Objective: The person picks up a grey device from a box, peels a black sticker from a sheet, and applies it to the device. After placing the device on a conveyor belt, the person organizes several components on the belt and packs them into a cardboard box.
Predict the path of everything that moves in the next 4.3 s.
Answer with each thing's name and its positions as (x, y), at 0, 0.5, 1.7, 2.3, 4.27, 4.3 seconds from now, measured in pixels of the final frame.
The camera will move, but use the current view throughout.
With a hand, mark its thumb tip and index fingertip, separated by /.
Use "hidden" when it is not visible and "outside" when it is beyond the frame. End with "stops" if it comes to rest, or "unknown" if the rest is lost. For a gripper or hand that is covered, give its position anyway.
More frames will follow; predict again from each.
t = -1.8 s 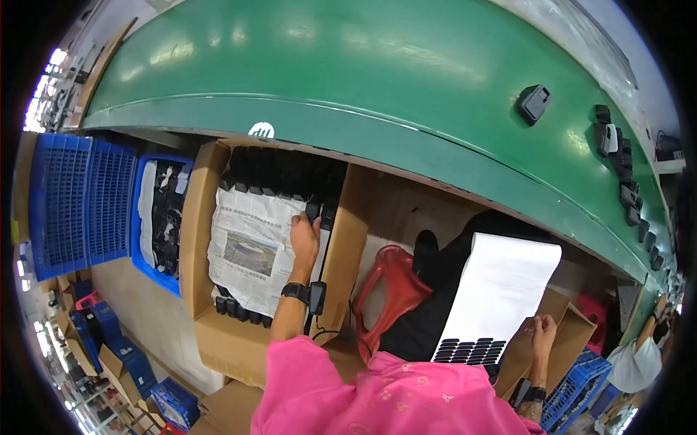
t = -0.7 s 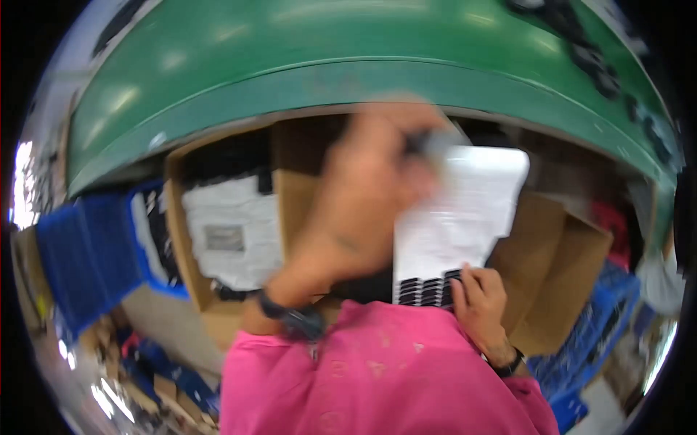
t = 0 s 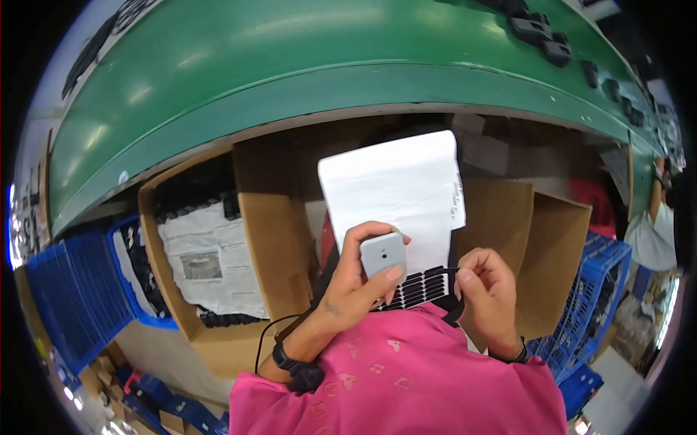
grey and black device: (383, 258) (413, 288) (405, 289) (409, 266) (415, 299) (415, 299)
black strip sticker: (446, 271) (432, 275) (430, 271) (416, 279) hidden hidden
left hand: (398, 271)/(389, 229) (435, 298)/(430, 252) (438, 294)/(431, 252) (424, 273)/(423, 225) (445, 341)/(449, 286) (445, 341)/(449, 286)
right hand: (462, 273)/(465, 274) (458, 276)/(460, 272) (450, 266)/(459, 265) (453, 278)/(446, 261) (474, 319)/(475, 312) (474, 319)/(474, 312)

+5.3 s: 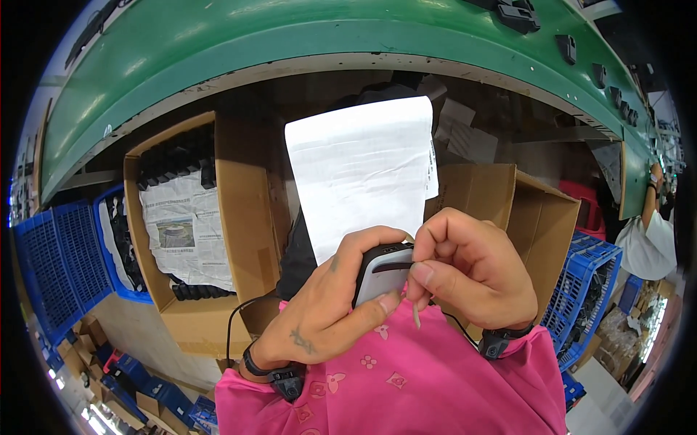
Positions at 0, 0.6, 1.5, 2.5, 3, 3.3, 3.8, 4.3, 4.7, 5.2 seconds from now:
white sheet of black stickers: (362, 185) (362, 185) (362, 185) (362, 185) (395, 187) (390, 190) (391, 187) (392, 191) stops
grey and black device: (383, 274) (381, 274) (377, 269) (315, 227) (191, 193) (194, 188) (200, 180) stops
grey and black device: (207, 175) (207, 175) (207, 175) (207, 175) (207, 175) (207, 175) (207, 175) (207, 175) (208, 178) (188, 191)
black strip sticker: (392, 266) (389, 266) (384, 257) (309, 206) hidden hidden hidden hidden hidden hidden
left hand: (393, 298)/(398, 234) (391, 297)/(394, 234) (387, 291)/(389, 229) (331, 212)/(343, 209) (193, 185)/(199, 187) (205, 185)/(193, 185) (204, 186)/(195, 184) (209, 191)/(197, 184) (217, 185)/(212, 193) (193, 206)/(203, 207)
right hand: (422, 267)/(423, 261) (420, 267)/(418, 260) (412, 255)/(413, 249) (430, 205)/(450, 221) (447, 185)/(444, 193) (450, 190)/(438, 200) (419, 193)/(418, 184) (416, 196)/(416, 191) stops

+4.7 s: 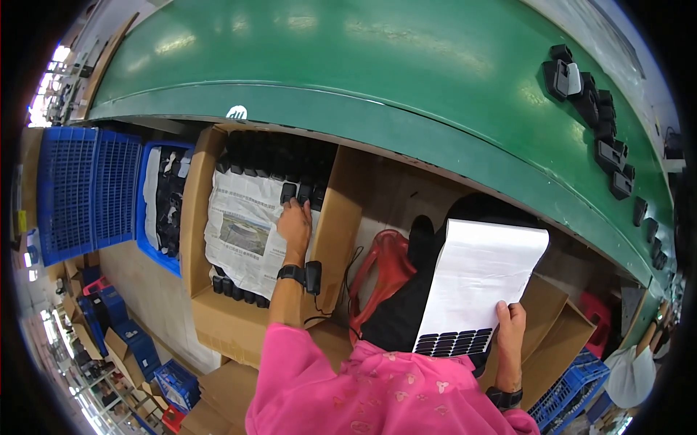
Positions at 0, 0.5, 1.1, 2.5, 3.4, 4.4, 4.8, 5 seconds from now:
white sheet of black stickers: (479, 288) (480, 290) (477, 290) (474, 288) (435, 298) (473, 339) (472, 309) (477, 299)
grey and black device: (304, 194) (286, 205) (303, 196) stops
grey and black device: (555, 78) (555, 78) (555, 78) (555, 78) (555, 78) (555, 78) (532, 155) (512, 199)
left hand: (308, 202)/(298, 207) (281, 217)/(291, 223) (305, 204)/(298, 208) (285, 183)/(276, 179) (404, 309)/(400, 266) (452, 331)/(452, 321) (440, 306)/(433, 288) (451, 317)/(450, 299)
right hand: (502, 303)/(499, 296) (501, 303)/(498, 296) (498, 303)/(495, 297) (498, 304)/(511, 284) (550, 267)/(575, 255) (601, 189)/(617, 178) (508, 52)/(520, 60) (509, 58)/(519, 64)

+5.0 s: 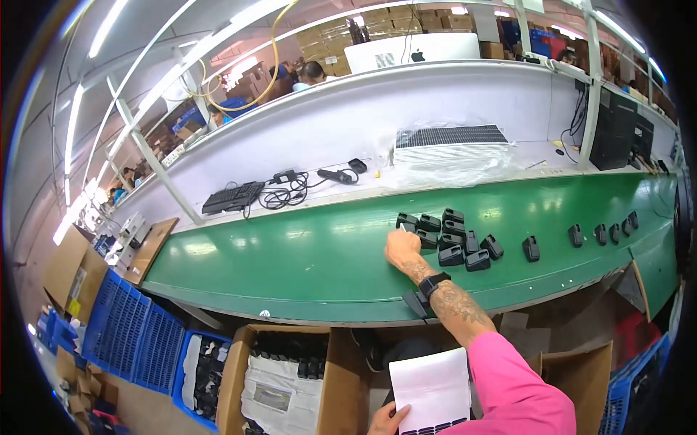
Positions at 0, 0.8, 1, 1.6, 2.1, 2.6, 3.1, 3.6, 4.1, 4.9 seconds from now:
white sheet of black stickers: (431, 391) (418, 390) (417, 398) (424, 400) stops
grey and black device: (398, 317) (401, 399) (433, 402) (438, 402) (435, 428) (437, 427) (439, 427) (437, 426) (435, 425) (426, 408)
black strip sticker: hidden hidden hidden hidden (425, 407) (425, 404) (427, 403) (426, 403) (427, 404) (416, 393)
left hand: (412, 408)/(412, 400) (405, 392)/(406, 374) (436, 400)/(433, 383) (431, 396)/(432, 373) (428, 416)/(435, 395) (431, 414)/(436, 394) (433, 413)/(439, 394) (432, 414)/(438, 395) (432, 413)/(435, 392) (417, 397)/(423, 381)
right hand: (388, 243)/(399, 240) (442, 412)/(443, 401) outside/(457, 424) (467, 433)/(471, 433) (440, 405)/(443, 405) (439, 401)/(443, 402) (440, 399)/(445, 400) (438, 399)/(444, 400) (438, 399)/(442, 399) (426, 405)/(438, 401)

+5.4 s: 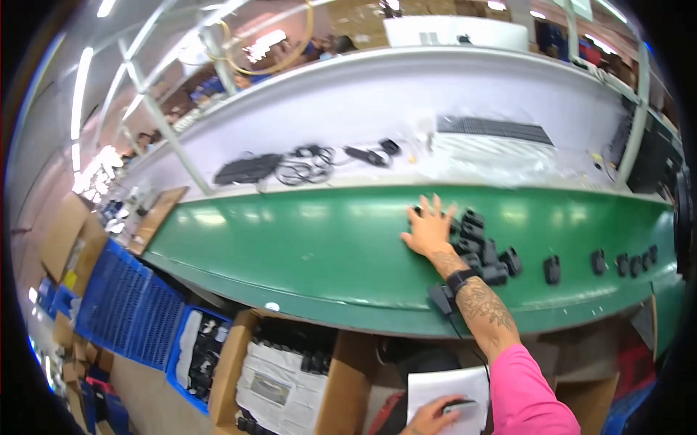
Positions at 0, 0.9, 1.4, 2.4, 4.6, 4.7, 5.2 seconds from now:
white sheet of black stickers: (449, 400) (449, 400) (448, 410) (433, 406) (442, 407) stops
grey and black device: (455, 406) (419, 384) (426, 415) (417, 412) (425, 400) stops
grey and black device: (456, 227) (505, 207) stops
left hand: (456, 414)/(460, 397) (410, 388)/(416, 370) (427, 423)/(427, 401) (430, 417)/(431, 403) (433, 405)/(438, 385) stops
right hand: (405, 236)/(408, 210) (508, 231)/(513, 212) outside outside (459, 389)/(457, 389) stops

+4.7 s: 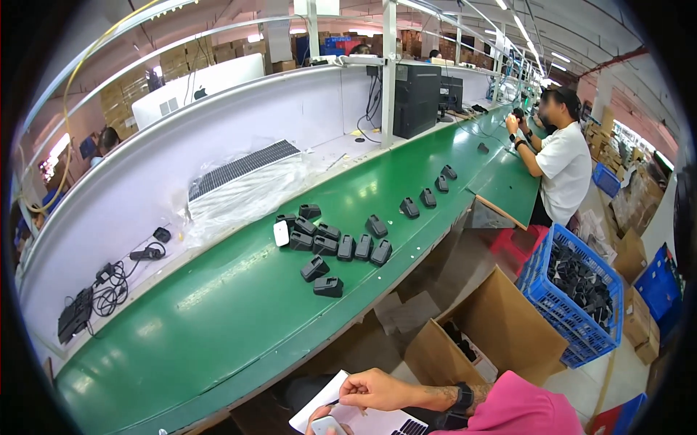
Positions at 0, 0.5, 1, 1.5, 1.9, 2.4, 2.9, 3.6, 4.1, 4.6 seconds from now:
grey and black device: (327, 426) (331, 427) (329, 428) (328, 429) outside outside outside outside (340, 434) outside
black strip sticker: (332, 403) (334, 406) (336, 399) (333, 404) (335, 433) (339, 433) (338, 434) outside (334, 429) outside
left hand: (333, 427)/(326, 409) (339, 428)/(330, 412) (341, 431)/(332, 415) (340, 434)/(312, 414) outside/(329, 420) outside/(335, 419) outside/(335, 419) outside/(332, 423) outside/(329, 419) (293, 433)/(303, 428)
right hand: (343, 401)/(345, 401) (344, 399)/(345, 400) (345, 398)/(348, 399) (345, 403)/(344, 400) (344, 424)/(349, 421) (347, 424)/(354, 421) (346, 426)/(353, 423) (346, 427)/(352, 425) (352, 390)/(370, 390) (382, 344)/(397, 350)

